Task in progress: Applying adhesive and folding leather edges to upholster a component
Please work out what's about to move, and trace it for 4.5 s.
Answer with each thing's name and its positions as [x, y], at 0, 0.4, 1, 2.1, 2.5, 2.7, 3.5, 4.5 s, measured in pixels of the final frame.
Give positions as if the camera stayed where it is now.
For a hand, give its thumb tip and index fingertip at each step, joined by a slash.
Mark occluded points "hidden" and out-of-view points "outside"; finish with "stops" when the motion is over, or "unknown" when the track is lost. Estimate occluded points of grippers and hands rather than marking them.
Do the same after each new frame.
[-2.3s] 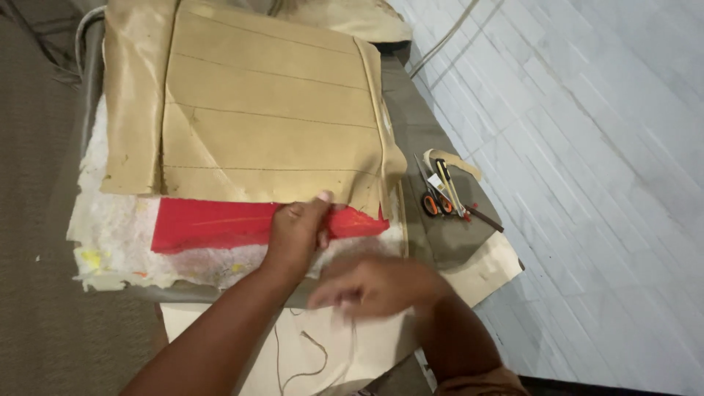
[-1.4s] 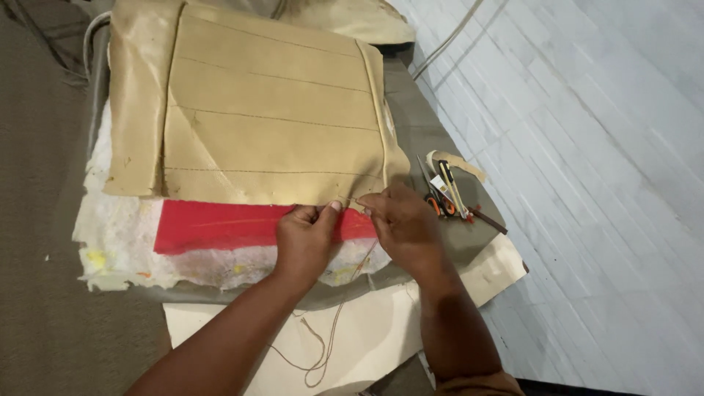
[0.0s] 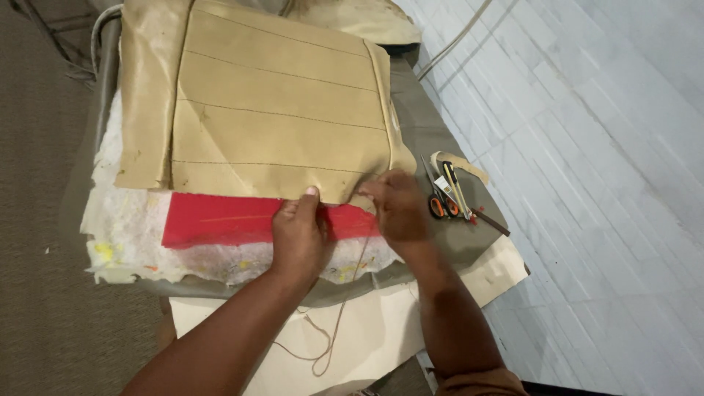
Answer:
needle with thread: [354, 195] [353, 195] [350, 192] [321, 191] [310, 196] [321, 197] [355, 201] [361, 200]
left hand: [315, 196]/[319, 211] [312, 194]/[319, 204] [315, 192]/[322, 203] [330, 200]/[331, 204] [330, 213]/[337, 215] [313, 218]/[325, 217] [318, 207]/[325, 245] [349, 281]/[356, 262]
right hand: [369, 188]/[357, 190] [371, 198]/[361, 195] [360, 192]/[352, 190] [350, 190]/[351, 184] [324, 196]/[325, 191] [298, 240]/[299, 234] [339, 214]/[349, 205] [369, 209]/[359, 193]

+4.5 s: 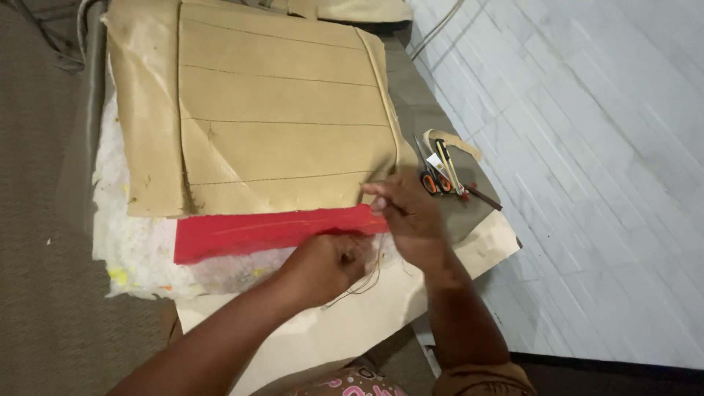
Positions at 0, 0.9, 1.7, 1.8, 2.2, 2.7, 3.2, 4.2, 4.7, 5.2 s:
needle with thread: [370, 194] [353, 202] [349, 201] [349, 202] [347, 200] [354, 194] [348, 201] stops
left hand: [362, 269]/[367, 251] [332, 209]/[341, 225] [329, 208]/[340, 226] [329, 209]/[340, 227] [330, 209]/[341, 230] [324, 206]/[336, 226] [330, 205]/[338, 223] [322, 201]/[335, 226] [321, 203]/[329, 231] [315, 198]/[322, 215]
right hand: [377, 202]/[367, 187] [377, 209]/[370, 207] [376, 207]/[368, 208] [374, 206]/[368, 206] [374, 201]/[375, 207] [378, 200]/[386, 211] [369, 209]/[375, 211] [375, 210]/[371, 212] [380, 211]/[375, 217] [372, 207]/[369, 212]

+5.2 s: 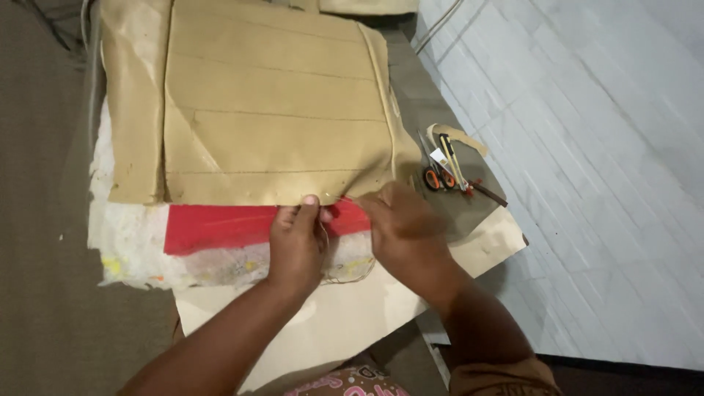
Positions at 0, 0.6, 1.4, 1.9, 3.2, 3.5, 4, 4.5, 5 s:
needle with thread: [345, 198] [341, 197] [334, 199] [334, 193] hidden hidden [310, 200] [326, 279] [337, 321]
left hand: [315, 195]/[322, 212] [327, 202]/[321, 213] [320, 200]/[319, 211] [300, 195]/[302, 216] [306, 210]/[317, 221] [279, 197]/[292, 208] [258, 188]/[319, 201] [289, 188]/[313, 203] [296, 194]/[303, 201]
right hand: [373, 204]/[370, 209] [366, 214]/[353, 205] [351, 207]/[339, 198] [359, 193]/[346, 196] [269, 207]/[272, 200] [283, 325]/[281, 332] [301, 204]/[313, 201] [315, 280]/[322, 284] [328, 334]/[330, 319]

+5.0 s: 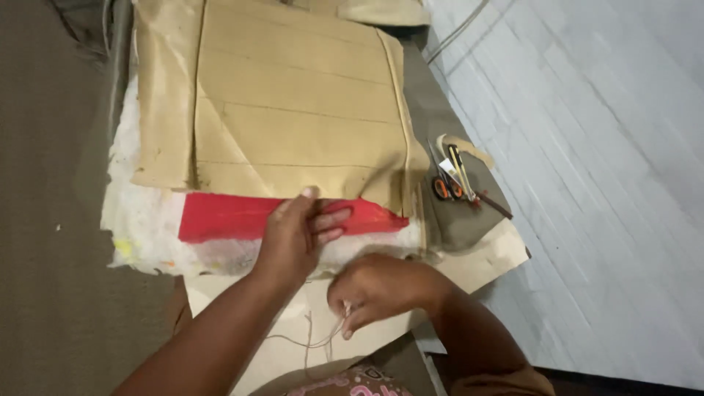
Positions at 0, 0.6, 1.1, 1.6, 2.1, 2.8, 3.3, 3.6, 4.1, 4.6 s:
needle with thread: [347, 311] [338, 189] [336, 191] [328, 190] [322, 188] [320, 184] [278, 184] [282, 186] [287, 190] [293, 194]
left hand: [311, 186]/[316, 194] [315, 195]/[321, 203] [316, 192]/[323, 202] [287, 187]/[299, 201] [285, 183]/[298, 197] [291, 183]/[294, 199] [299, 185]/[304, 202] [283, 193]/[301, 200] [280, 195]/[288, 204] [275, 185]/[298, 193]
right hand: [338, 323]/[339, 310] [355, 192]/[347, 191] [355, 188]/[358, 195] [340, 187]/[334, 187] [338, 183]/[328, 188] [335, 185]/[327, 181] [307, 178]/[303, 173] [268, 182]/[276, 178] [321, 354]/[321, 357] [274, 204]/[297, 191]

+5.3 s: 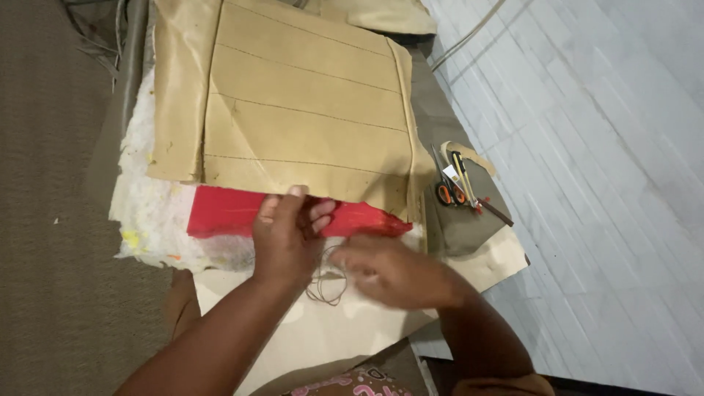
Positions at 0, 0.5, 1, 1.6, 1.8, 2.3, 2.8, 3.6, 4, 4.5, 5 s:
needle with thread: [333, 257] [323, 191] [325, 192] [316, 188] [312, 187] [307, 186] [308, 188] [308, 188] [307, 186] [304, 186] [257, 174]
left hand: [298, 191]/[304, 196] [308, 197]/[304, 202] [307, 196]/[303, 203] [269, 187]/[274, 199] [272, 184]/[276, 199] [263, 182]/[269, 192] [262, 183]/[268, 189] [264, 184]/[268, 196] [264, 180]/[269, 192] [266, 179]/[270, 192] [270, 179]/[270, 198]
right hand: [349, 283]/[331, 268] [349, 196]/[343, 197] [349, 195]/[334, 198] [328, 189]/[320, 189] [326, 187]/[317, 187] [323, 182]/[313, 186] [328, 190]/[317, 194] [317, 185]/[307, 189] [321, 186]/[313, 188] [316, 186]/[306, 187] [311, 183]/[309, 177]

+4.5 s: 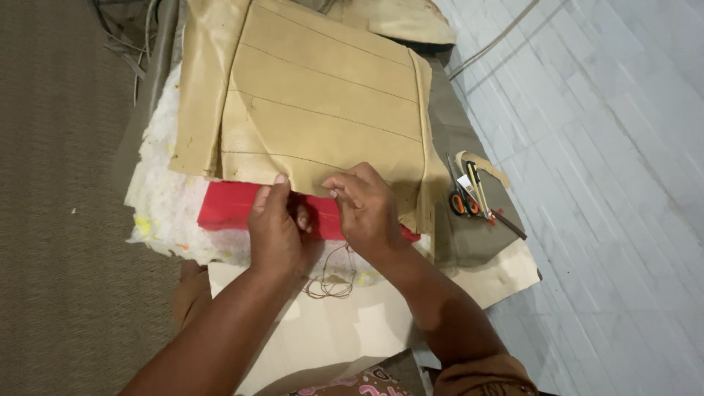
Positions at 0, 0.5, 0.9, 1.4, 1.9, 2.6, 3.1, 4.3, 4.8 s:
tan leather seat cover: [308, 101] [309, 101] [315, 104] [315, 101] [320, 99] [318, 102] [320, 104] [330, 116] [330, 116]
needle with thread: [321, 187] [276, 173] [281, 177] [277, 166] [321, 193] [322, 215] [318, 253] [435, 207] hidden
left hand: [284, 178]/[287, 192] [289, 179]/[288, 197] [293, 187]/[298, 193] [300, 192]/[307, 204] [307, 195]/[309, 199] [284, 179]/[296, 193] [255, 176]/[288, 199] [286, 261]/[295, 268] [365, 298]/[368, 290]
right hand: [333, 188]/[324, 188] [329, 185]/[327, 178] [288, 172]/[293, 173] [299, 176]/[303, 175] [354, 171]/[344, 185] [309, 223]/[328, 201] [320, 256]/[332, 262] [445, 207]/[441, 195] [465, 196]/[458, 195]

